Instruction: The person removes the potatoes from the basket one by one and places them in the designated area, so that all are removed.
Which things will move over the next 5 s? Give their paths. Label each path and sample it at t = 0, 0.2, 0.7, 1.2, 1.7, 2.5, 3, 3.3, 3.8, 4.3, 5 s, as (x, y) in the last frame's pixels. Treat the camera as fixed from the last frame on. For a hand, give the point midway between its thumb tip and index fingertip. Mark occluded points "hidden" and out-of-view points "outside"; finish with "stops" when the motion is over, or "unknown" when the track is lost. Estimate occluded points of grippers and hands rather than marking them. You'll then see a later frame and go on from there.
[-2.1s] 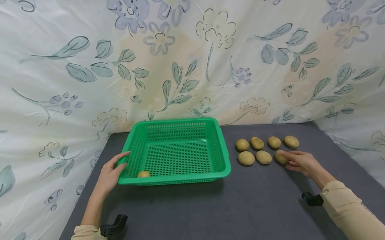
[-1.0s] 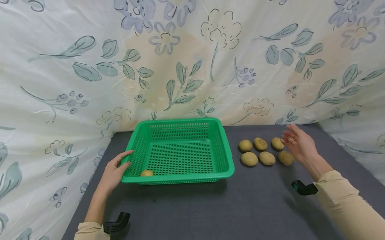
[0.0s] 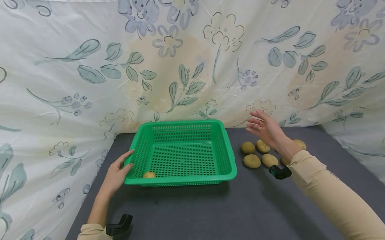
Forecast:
right hand: (255, 111) (245, 108) (226, 109) (214, 109) (202, 112) (187, 120) (173, 131) (168, 135) (158, 145) (150, 155) (145, 167)

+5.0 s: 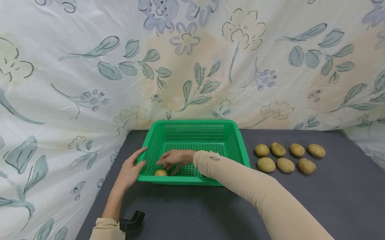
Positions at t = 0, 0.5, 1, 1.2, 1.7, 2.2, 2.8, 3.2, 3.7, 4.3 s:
small yellow potato: (161, 173) (161, 173) (160, 173) (160, 173) (160, 172) (164, 163) (180, 145) (189, 135) (202, 126) (229, 117)
right hand: (157, 165) (155, 173) (157, 176) (157, 176) (158, 174) (162, 165) (179, 146) (189, 135) (202, 124) (230, 115)

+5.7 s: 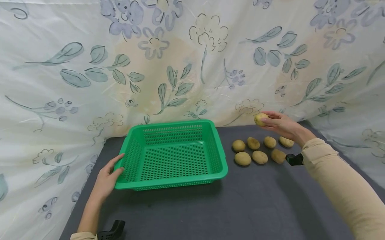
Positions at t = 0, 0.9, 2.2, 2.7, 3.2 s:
small yellow potato: (261, 120) (282, 131) (294, 153) stops
right hand: (264, 116) (285, 128) (293, 151) (304, 149) unknown

